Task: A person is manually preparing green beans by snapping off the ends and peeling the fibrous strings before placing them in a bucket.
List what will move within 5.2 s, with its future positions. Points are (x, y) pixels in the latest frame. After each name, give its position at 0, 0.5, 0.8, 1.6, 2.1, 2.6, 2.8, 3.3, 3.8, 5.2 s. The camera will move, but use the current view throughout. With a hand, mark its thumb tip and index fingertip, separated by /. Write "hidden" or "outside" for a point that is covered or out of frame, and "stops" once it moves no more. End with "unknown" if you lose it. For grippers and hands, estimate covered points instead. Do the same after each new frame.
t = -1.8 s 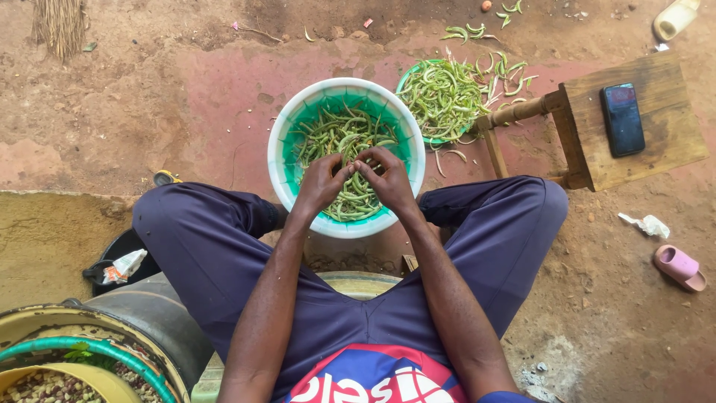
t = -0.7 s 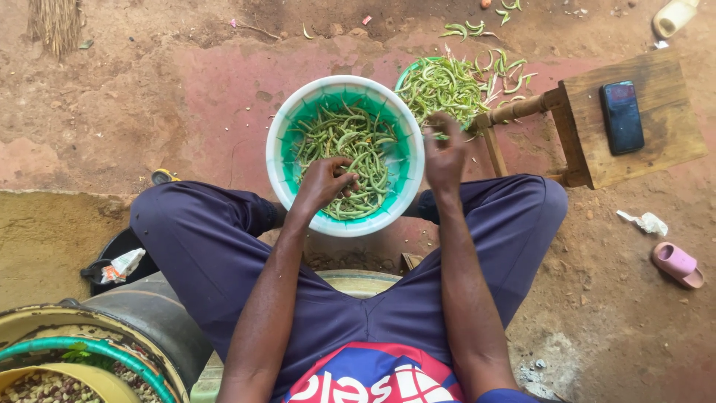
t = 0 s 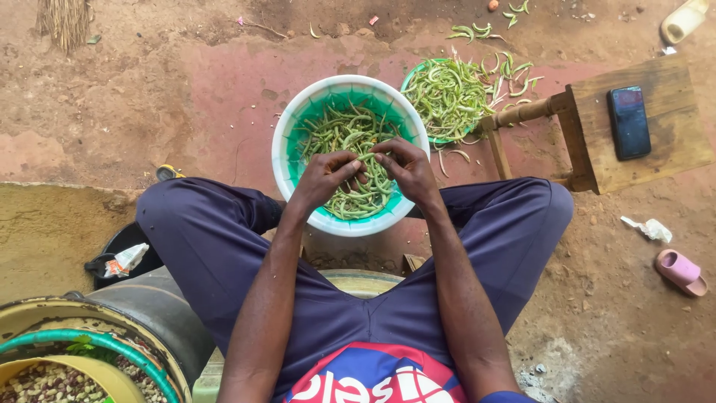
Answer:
green bean pod: (367, 158) (356, 160) (354, 161) (362, 163) (355, 165) (354, 165) (355, 166) (355, 164) (356, 164) (354, 158)
left hand: (360, 163)/(367, 167) (354, 158)/(350, 177) (356, 159)/(348, 178) (358, 160)/(355, 177) (352, 147)/(349, 167) (354, 147)/(347, 168) (356, 148)/(350, 170) (354, 148)/(348, 171) (354, 149)/(346, 171) (359, 163)/(363, 165)
right hand: (377, 156)/(372, 147) (362, 164)/(352, 157) (356, 163)/(348, 157) (363, 162)/(360, 163) (354, 167)/(355, 162) (357, 162)/(349, 166) (356, 163)/(351, 170) (358, 164)/(350, 168) (355, 167)/(349, 172) (368, 156)/(365, 158)

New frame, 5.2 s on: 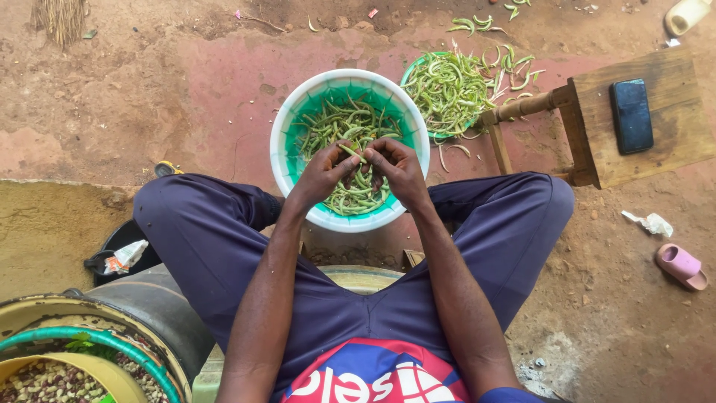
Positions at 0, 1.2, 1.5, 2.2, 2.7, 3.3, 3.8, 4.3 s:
green bean pod: (352, 153) (358, 156) (359, 158) (362, 157) (365, 148) stops
left hand: (358, 158)/(362, 161) (357, 152)/(359, 154) (354, 149)/(359, 151) (359, 155)/(364, 164) (357, 150)/(366, 153) (363, 157)/(371, 152) (370, 149)/(362, 146) (363, 149)/(368, 153)

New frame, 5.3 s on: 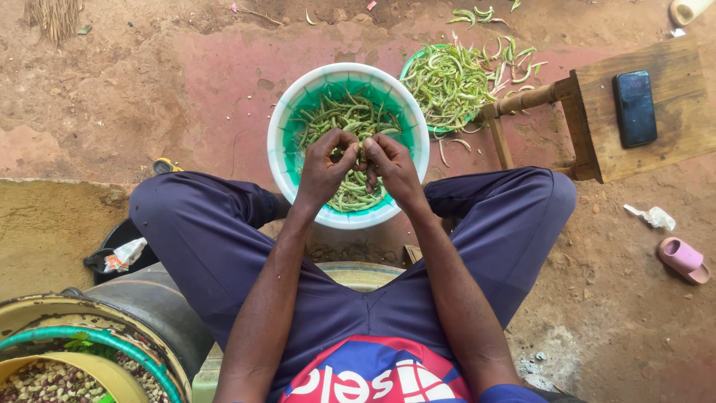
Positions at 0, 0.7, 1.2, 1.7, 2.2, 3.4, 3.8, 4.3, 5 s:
left hand: (353, 141)/(356, 149) (364, 148)/(358, 155) (357, 143)/(356, 143) (367, 152)/(371, 146) (361, 147)/(363, 148) (361, 145)/(365, 142) (343, 137)/(349, 125) (370, 153)/(397, 137) (307, 126)/(304, 113)
right hand: (366, 143)/(361, 155) (365, 150)/(367, 152) (364, 149)/(365, 148) (375, 144)/(377, 143) (372, 146)/(370, 144) (375, 142)/(368, 141) (380, 137)/(375, 140) (381, 142)/(364, 143) (450, 105)/(464, 70)

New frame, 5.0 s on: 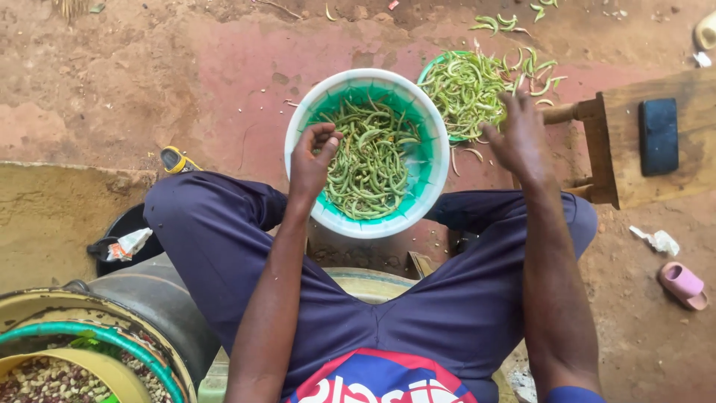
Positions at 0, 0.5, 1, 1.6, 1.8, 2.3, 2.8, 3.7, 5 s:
heap of whole green beans: (367, 158) (362, 159) (363, 160) (359, 164) (357, 164) (371, 180) (368, 170) (363, 173) (372, 167)
left hand: (335, 141)/(333, 127) (373, 168)/(349, 148) (335, 141)/(331, 119) (355, 138)/(335, 123) (351, 153)/(340, 128) (336, 172)/(338, 160) (375, 178)/(367, 161) (344, 162)/(346, 159) (383, 186)/(381, 176)
right hand: (481, 128)/(498, 95) (365, 173)/(388, 156) (392, 142)/(397, 127) (370, 116)/(369, 123) (378, 125)/(373, 125) (410, 163)/(412, 157) (376, 175)/(385, 161) (391, 164)/(387, 150) (383, 162)/(383, 165)

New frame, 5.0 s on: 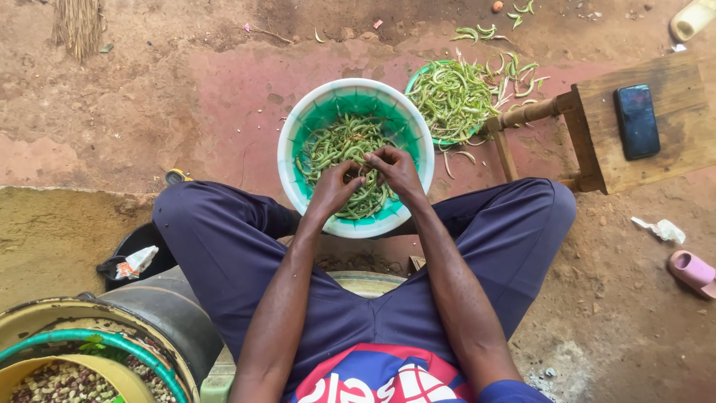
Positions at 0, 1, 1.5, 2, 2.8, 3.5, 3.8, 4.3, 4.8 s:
left hand: (366, 179)/(364, 169) (356, 159)/(350, 161) (356, 155)/(333, 156) (356, 158)/(354, 162) (359, 160)/(355, 167) (356, 153)/(355, 161) (360, 154)/(356, 166) (357, 154)/(355, 165) (349, 150)/(355, 152)

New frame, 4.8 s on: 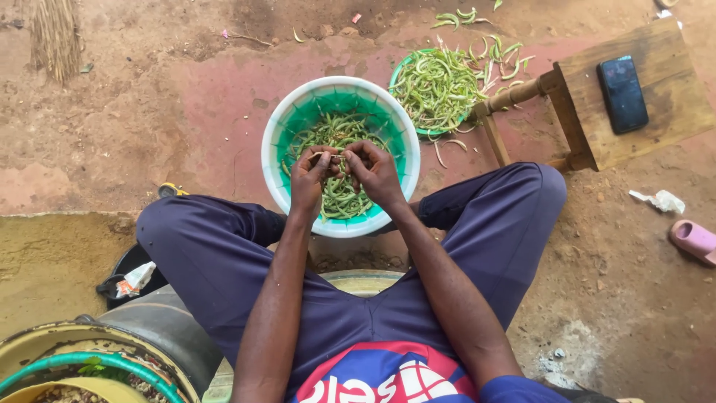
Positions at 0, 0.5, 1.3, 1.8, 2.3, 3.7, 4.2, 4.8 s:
left hand: (328, 151)/(334, 152) (332, 151)/(331, 163) (337, 155)/(334, 163) (329, 169)/(326, 159) (330, 176)/(331, 174) (334, 152)/(335, 161) stops
right hand: (347, 153)/(342, 155) (338, 160)/(336, 157) (339, 155)/(337, 152) (371, 149)/(371, 143) (347, 184)/(362, 159) (334, 165)/(328, 169) stops

